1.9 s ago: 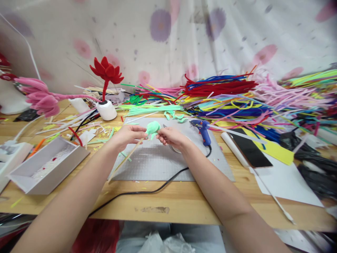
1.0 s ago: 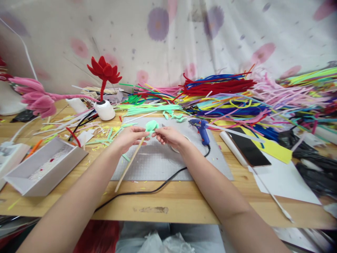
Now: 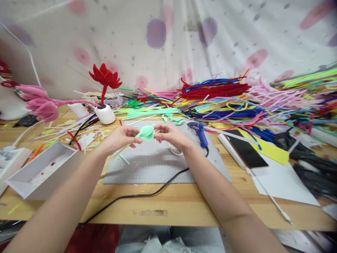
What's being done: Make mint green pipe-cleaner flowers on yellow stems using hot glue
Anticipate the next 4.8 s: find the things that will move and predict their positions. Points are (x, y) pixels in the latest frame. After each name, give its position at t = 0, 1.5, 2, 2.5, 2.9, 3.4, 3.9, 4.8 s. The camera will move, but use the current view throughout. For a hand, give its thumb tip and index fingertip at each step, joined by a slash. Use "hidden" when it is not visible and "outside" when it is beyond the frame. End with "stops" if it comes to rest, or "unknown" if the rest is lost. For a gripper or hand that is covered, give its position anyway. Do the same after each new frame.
left hand: (144, 142)/(144, 136) (148, 141)/(146, 140) (145, 141)/(143, 141) (144, 142)/(143, 143) (139, 142)/(138, 143) (142, 143)/(142, 143) (146, 141)/(147, 142) (149, 138)/(154, 138)
right hand: (155, 136)/(152, 130) (153, 134)/(156, 135) (153, 135)/(155, 138) (152, 136)/(155, 138) (158, 126)/(159, 130) (150, 133)/(148, 132) (150, 141)/(150, 140) (159, 134)/(155, 123)

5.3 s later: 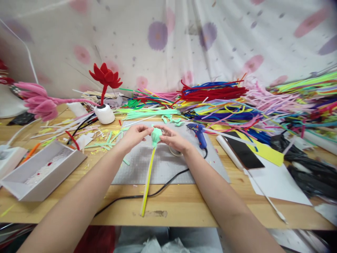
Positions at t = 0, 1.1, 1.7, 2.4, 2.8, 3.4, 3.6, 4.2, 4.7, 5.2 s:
mint green pipe-cleaner flower on yellow stem: (156, 136) (153, 138) (154, 139) (152, 141) (152, 143) (153, 141) (152, 142) (153, 144) stops
white-handled scissors: (175, 150) (175, 150) (175, 150) (175, 150) (175, 150) (175, 150) (175, 150) (173, 140) (177, 147) (176, 149)
left hand: (155, 130)/(152, 133) (156, 140)/(154, 140) (150, 140)/(151, 137) (157, 133)/(150, 129) (157, 136)/(150, 130) (154, 133)/(149, 132) (154, 137)/(150, 133) (152, 139)/(151, 136) (152, 139)/(149, 134) (155, 141)/(151, 135)
right hand: (160, 138)/(154, 127) (158, 139)/(152, 132) (156, 141)/(150, 133) (155, 144)/(146, 135) (154, 146)/(146, 138) (155, 144)/(147, 133) (154, 143)/(148, 130) (174, 144)/(179, 142) (178, 151)/(183, 146) (178, 155)/(183, 149)

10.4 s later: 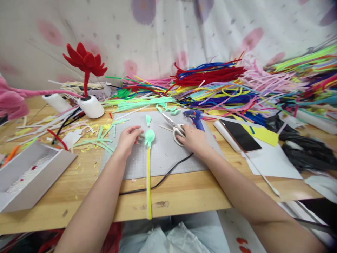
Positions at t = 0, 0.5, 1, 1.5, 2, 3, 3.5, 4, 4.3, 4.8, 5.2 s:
mint green pipe-cleaner flower on yellow stem: (150, 138) (150, 138) (152, 138) (149, 124) (149, 124) (149, 124) (148, 122) (151, 121) (150, 122) (148, 123) (148, 128)
white-handled scissors: (175, 128) (182, 131) stops
left hand: (145, 130)/(142, 128) (142, 130)/(137, 126) (136, 128)/(136, 125) (144, 122)/(152, 131) (151, 129)/(155, 131) (155, 129)/(153, 135) (154, 127)/(151, 134) (155, 127)/(154, 133) (154, 128)/(151, 134) (151, 128)/(146, 135) (150, 132)/(149, 134)
right hand: (178, 135)/(182, 131) (165, 137)/(167, 136) (149, 149)/(155, 155) (146, 135)/(151, 141) (153, 121)/(157, 116) (146, 124)/(144, 118) (144, 124)/(144, 118) (145, 122)/(147, 118) (144, 123)/(147, 119) (150, 118)/(146, 117) (149, 122)/(148, 122)

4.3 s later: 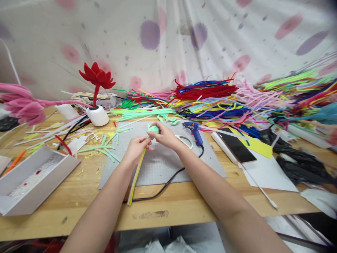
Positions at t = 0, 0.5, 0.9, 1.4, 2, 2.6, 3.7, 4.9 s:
mint green pipe-cleaner flower on yellow stem: (153, 131) (151, 132) (150, 137) (150, 139) (149, 140) (155, 133) (153, 136) (155, 136)
left hand: (156, 137)/(152, 143) (154, 137)/(148, 144) (153, 141)/(151, 143) (149, 142)/(145, 148) (146, 142)/(143, 144) (147, 129)/(145, 130) (155, 133)/(155, 134) (157, 135)/(154, 134)
right hand: (147, 132)/(150, 129) (153, 128)/(149, 126) (152, 132)/(151, 131) (151, 137)/(148, 134) (153, 136)/(148, 134) (156, 133)/(157, 130) (153, 138)/(155, 132) (153, 140)/(156, 133)

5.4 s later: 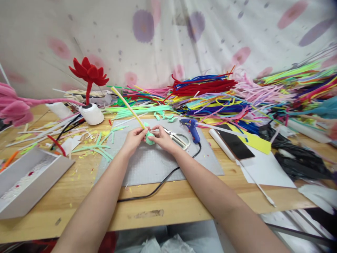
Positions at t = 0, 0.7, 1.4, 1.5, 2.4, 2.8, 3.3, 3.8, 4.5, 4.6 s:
blue hot glue gun: (191, 127) (191, 127) (191, 127) (191, 127) (174, 134) stops
left hand: (151, 130)/(151, 129) (148, 132)/(150, 130) (144, 130)/(146, 127) (143, 130)/(145, 126) (141, 128)/(143, 124) (140, 128)/(142, 124) (141, 128)/(143, 124) (144, 128)/(145, 126) (148, 130)/(149, 129) (148, 130)/(150, 130)
right hand: (148, 138)/(153, 131) (148, 137)/(151, 130) (198, 138)/(205, 141) (196, 136)/(203, 136) (170, 140)/(174, 143) stops

